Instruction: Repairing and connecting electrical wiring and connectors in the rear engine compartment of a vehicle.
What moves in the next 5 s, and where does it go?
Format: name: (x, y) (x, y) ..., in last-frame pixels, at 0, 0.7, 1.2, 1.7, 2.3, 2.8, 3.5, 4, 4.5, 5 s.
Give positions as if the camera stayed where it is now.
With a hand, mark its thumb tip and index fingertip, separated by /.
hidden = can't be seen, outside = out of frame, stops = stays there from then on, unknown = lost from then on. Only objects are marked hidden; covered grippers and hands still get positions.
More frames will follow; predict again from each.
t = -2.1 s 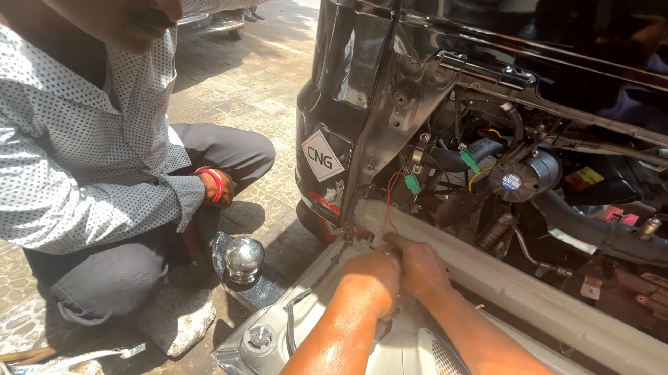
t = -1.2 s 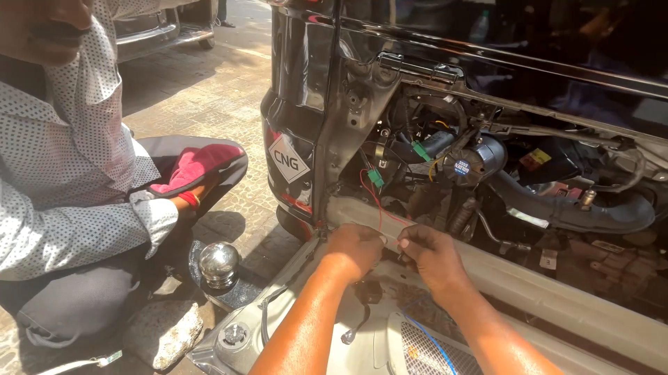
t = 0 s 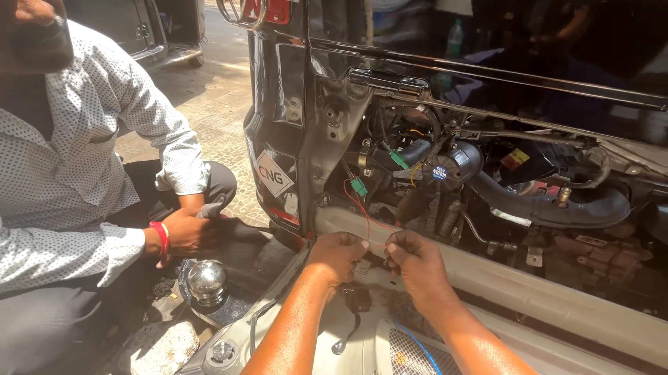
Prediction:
left hand: (368, 245)/(366, 250) (370, 243)/(365, 249) (339, 244)/(346, 243) (354, 240)/(355, 234) (377, 252)/(377, 228) (376, 252)/(377, 228) (374, 253)/(377, 230) (372, 253)/(377, 233) stops
right hand: (388, 247)/(385, 249) (383, 248)/(379, 254) (395, 243)/(392, 246) (388, 243)/(386, 244) (400, 237)/(397, 241) (398, 241)/(395, 241) (396, 243)/(391, 244) (391, 247)/(387, 246) stops

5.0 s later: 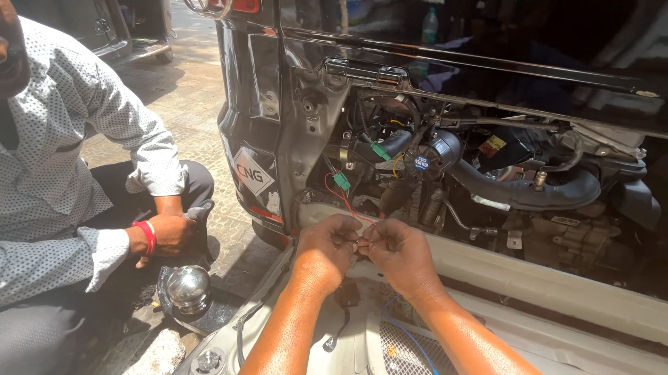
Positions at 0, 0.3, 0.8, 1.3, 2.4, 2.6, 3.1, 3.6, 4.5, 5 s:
left hand: (349, 245)/(358, 228) (346, 239)/(352, 223) (346, 237)/(346, 219) (347, 240)/(346, 217) (344, 241)/(348, 220) (343, 240)/(349, 220) (342, 241)/(348, 221) (362, 248)/(358, 238) (330, 227)/(331, 219) (347, 241)/(349, 234)
right hand: (371, 242)/(366, 239) (373, 242)/(368, 243) (370, 247)/(367, 245) (373, 243)/(367, 243) (368, 241)/(367, 239) (369, 243)/(367, 239) (370, 244)/(368, 239) (367, 246)/(365, 241) (385, 227)/(383, 230) (379, 236)/(373, 234)

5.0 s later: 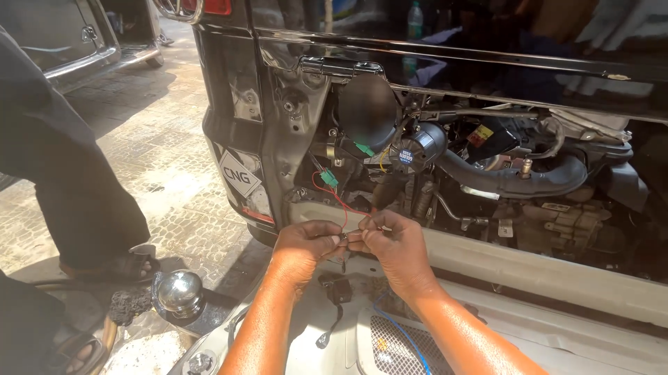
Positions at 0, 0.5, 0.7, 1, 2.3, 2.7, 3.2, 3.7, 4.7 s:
right hand: (367, 232)/(361, 231) (363, 235)/(361, 234) (363, 236)/(361, 235) (362, 236)/(360, 236) (357, 241)/(351, 242) stops

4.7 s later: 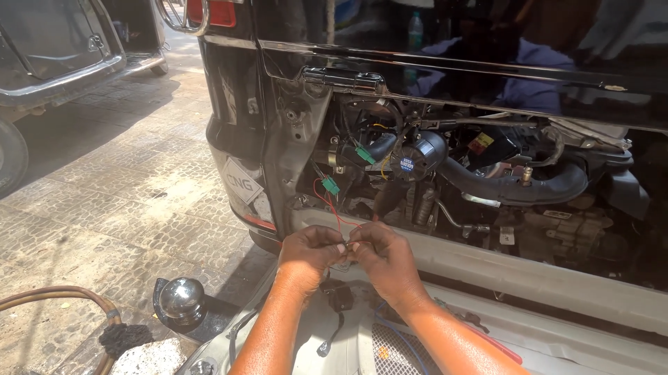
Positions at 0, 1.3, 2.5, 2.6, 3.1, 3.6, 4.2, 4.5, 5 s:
black relay with short cable: (340, 298) (340, 298) (340, 298) (340, 298) (345, 291) (330, 252) stops
left hand: (343, 248)/(341, 241) (340, 245)/(341, 237) (344, 257)/(336, 242) (345, 259)/(337, 245) (349, 317)/(344, 294) (340, 268)/(333, 243) (339, 264)/(331, 240) (339, 265)/(332, 242) (344, 262)/(335, 240)
right hand: (356, 247)/(350, 244) (350, 248)/(346, 242) (353, 257)/(348, 249) (355, 257)/(350, 251) (366, 259)/(363, 250) (361, 251)/(356, 246) (355, 247)/(352, 248) stops

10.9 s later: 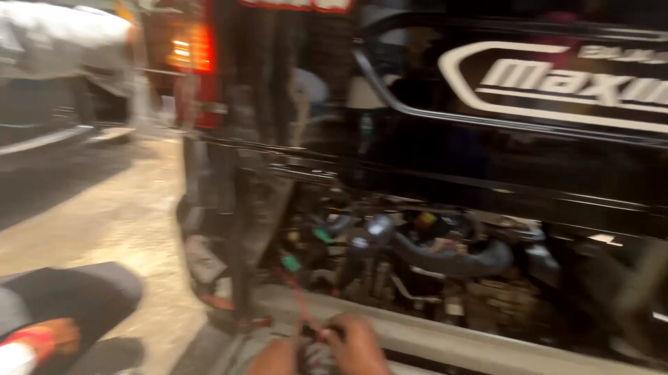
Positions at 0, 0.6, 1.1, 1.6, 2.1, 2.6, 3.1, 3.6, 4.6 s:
black relay with short cable: (312, 352) hidden hidden (272, 365) (268, 358) (275, 358) (290, 359) stops
thin red wire pair: (301, 302) (277, 304) (256, 306) (283, 313) (289, 304) stops

